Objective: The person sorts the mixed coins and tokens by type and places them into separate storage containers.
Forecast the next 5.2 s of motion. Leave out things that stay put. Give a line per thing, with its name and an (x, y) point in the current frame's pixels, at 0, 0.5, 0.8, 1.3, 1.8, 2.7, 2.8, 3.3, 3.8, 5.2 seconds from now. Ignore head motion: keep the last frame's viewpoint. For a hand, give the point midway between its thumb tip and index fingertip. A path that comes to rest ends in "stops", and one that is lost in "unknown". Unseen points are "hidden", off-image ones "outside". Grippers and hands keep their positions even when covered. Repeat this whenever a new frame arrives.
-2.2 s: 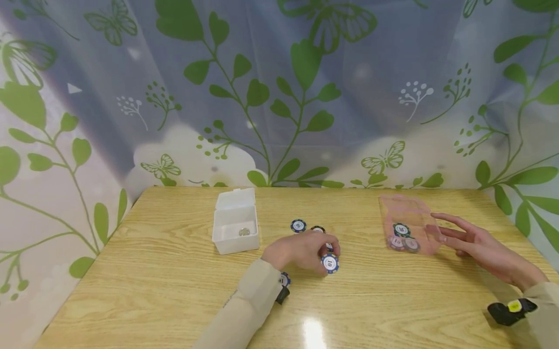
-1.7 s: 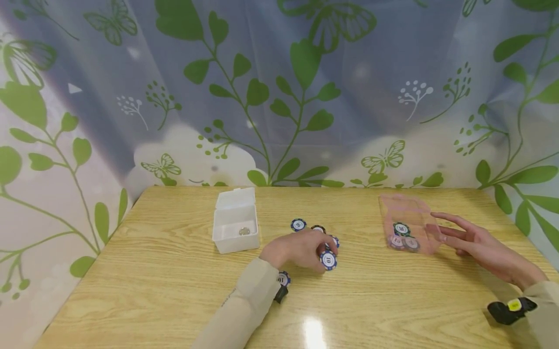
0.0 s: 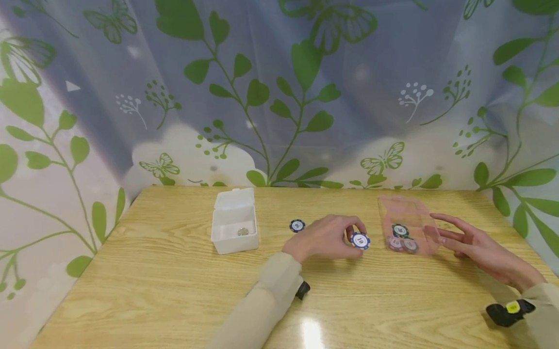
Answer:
blue and white poker chip: (360, 240) (374, 234) (383, 229) (388, 219) (397, 216) (403, 219) (400, 225) (398, 227) stops
left hand: (359, 241) (373, 234) (382, 230) (388, 220) (395, 217) (401, 219) (401, 218) (400, 218) (395, 217) (359, 217)

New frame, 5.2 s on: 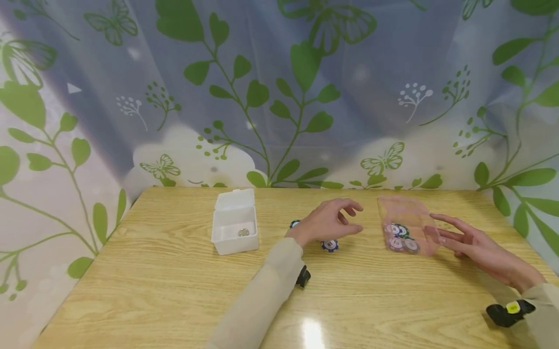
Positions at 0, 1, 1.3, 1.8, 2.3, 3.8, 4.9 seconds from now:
blue and white poker chip: (330, 245) (330, 245) (330, 245) (331, 245) (332, 244) (329, 244) (343, 232)
left hand: (359, 217) (338, 232) (333, 238) (329, 242) (328, 241) (329, 242) (342, 233)

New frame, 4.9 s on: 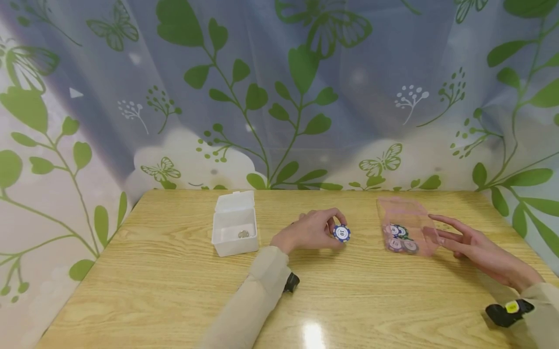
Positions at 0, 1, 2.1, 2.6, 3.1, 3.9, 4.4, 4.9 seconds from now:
blue and white poker chip: (341, 233) (364, 228) (402, 219) (409, 221) (414, 233) stops
left hand: (341, 233) (362, 228) (399, 221) (406, 221) (404, 221) (389, 218) (373, 218) (361, 221)

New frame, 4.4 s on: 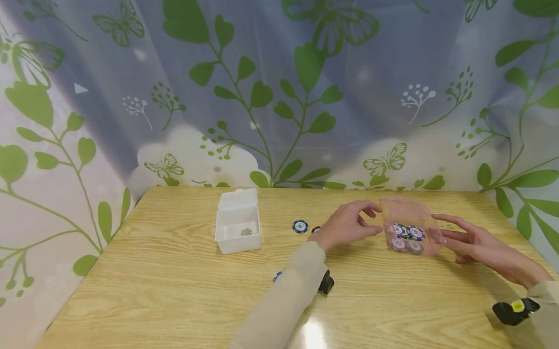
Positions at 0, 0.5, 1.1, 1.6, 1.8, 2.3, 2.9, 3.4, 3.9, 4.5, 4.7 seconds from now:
left hand: (376, 218) (364, 220) (341, 223) (323, 227) (320, 228) (319, 231) (319, 231) (321, 229) (319, 230) (323, 228) (326, 226)

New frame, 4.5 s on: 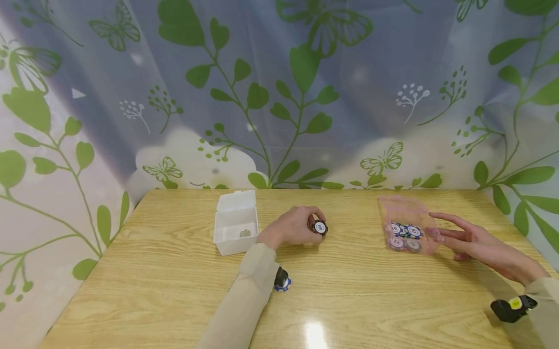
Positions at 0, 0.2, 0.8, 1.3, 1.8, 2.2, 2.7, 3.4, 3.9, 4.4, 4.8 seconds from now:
black and white poker chip: (320, 227) (323, 225) (339, 224) (353, 225) (367, 226) (377, 225) (391, 222) (405, 222) (409, 223) (415, 227) (415, 230)
left hand: (321, 228) (324, 226) (338, 224) (351, 226) (365, 226) (376, 225) (389, 223) (404, 224) (408, 224) stops

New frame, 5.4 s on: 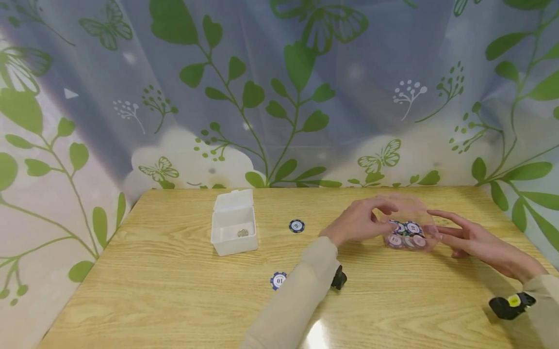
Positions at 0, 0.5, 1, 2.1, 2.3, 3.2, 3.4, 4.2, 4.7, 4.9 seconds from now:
white plastic box with hinged lid: (234, 225) (234, 225) (234, 225) (234, 225) (234, 225) (225, 219) stops
left hand: (391, 216) (377, 213) (366, 210) (337, 204) (331, 203) (304, 208) (301, 215) (297, 224) stops

